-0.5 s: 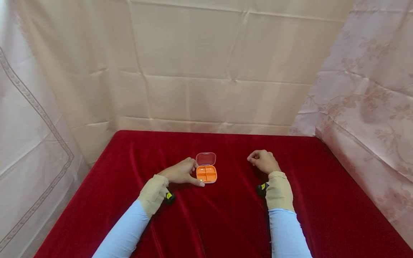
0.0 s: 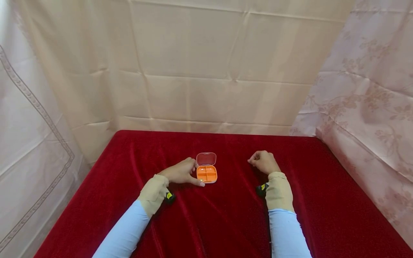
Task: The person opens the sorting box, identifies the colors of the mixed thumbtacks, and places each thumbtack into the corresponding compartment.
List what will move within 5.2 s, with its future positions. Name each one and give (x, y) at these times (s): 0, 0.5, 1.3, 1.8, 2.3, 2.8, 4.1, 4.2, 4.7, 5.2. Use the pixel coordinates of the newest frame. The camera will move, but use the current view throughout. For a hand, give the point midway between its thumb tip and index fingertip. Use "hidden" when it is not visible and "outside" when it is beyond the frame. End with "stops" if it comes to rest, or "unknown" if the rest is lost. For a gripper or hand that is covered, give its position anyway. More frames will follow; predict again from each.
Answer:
pale pink thumbtack: (248, 161) (249, 160) (252, 154) (256, 151) (256, 150) (254, 151) (246, 154) (246, 154) (243, 155) (239, 156)
right hand: (251, 161) (251, 162) (252, 156) (256, 154) (258, 152) (254, 153) (247, 156) (246, 156) (244, 157) (240, 158)

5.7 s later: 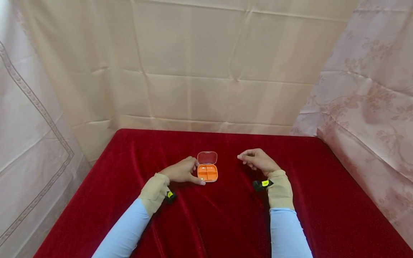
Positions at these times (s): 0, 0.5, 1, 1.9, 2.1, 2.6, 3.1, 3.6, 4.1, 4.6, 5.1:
pale pink thumbtack: (238, 156) (235, 157) (233, 158) (229, 159) (228, 160) (225, 161) (223, 162) (220, 163) (218, 163) (216, 164) (215, 165)
right hand: (240, 158) (237, 159) (234, 159) (230, 161) (229, 161) (226, 162) (224, 163) (222, 164) (220, 164) (219, 164) (216, 165)

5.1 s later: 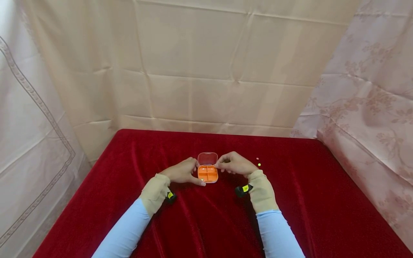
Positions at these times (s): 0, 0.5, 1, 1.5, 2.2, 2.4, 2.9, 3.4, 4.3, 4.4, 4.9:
pale pink thumbtack: (215, 166) (214, 166) (211, 166) (209, 165) (206, 167) (204, 167) (203, 169) (203, 170) hidden hidden hidden
right hand: (216, 166) (215, 167) (214, 166) (211, 166) (207, 168) stops

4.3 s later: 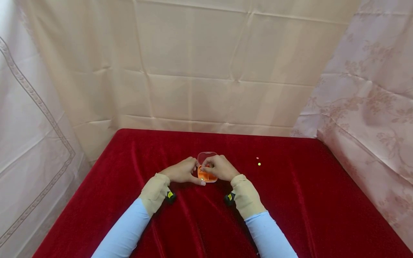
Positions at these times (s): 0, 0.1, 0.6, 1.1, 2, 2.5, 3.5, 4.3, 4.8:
right hand: (202, 170) (202, 169) (205, 169) (210, 170) (218, 166) (222, 164) (232, 161) (247, 157) (254, 157)

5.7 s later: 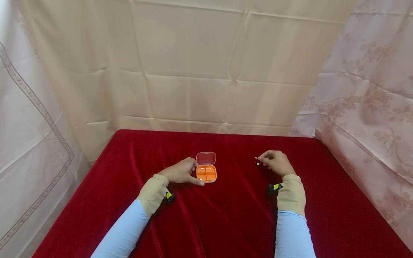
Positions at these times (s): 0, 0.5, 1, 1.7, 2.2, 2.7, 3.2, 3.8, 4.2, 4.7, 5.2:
yellow thumbtack: (258, 163) (258, 163) (258, 164) (259, 165) (258, 165) (257, 156) (263, 151) (262, 150) (260, 152) (257, 153) (255, 155)

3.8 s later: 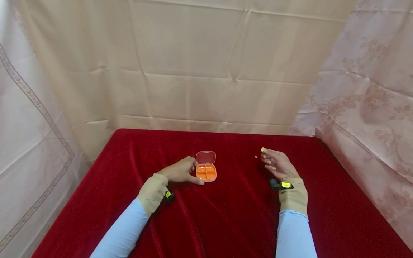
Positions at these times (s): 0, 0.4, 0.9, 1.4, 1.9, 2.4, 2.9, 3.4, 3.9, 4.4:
yellow thumbtack: (263, 149) (261, 151) (257, 153) (255, 154) (252, 155) (246, 155) (244, 156) (242, 156) (240, 157) (238, 157)
right hand: (263, 152) (261, 152) (259, 154) (257, 155) (253, 157) (248, 157) (245, 158) (244, 158) (242, 158) (240, 159)

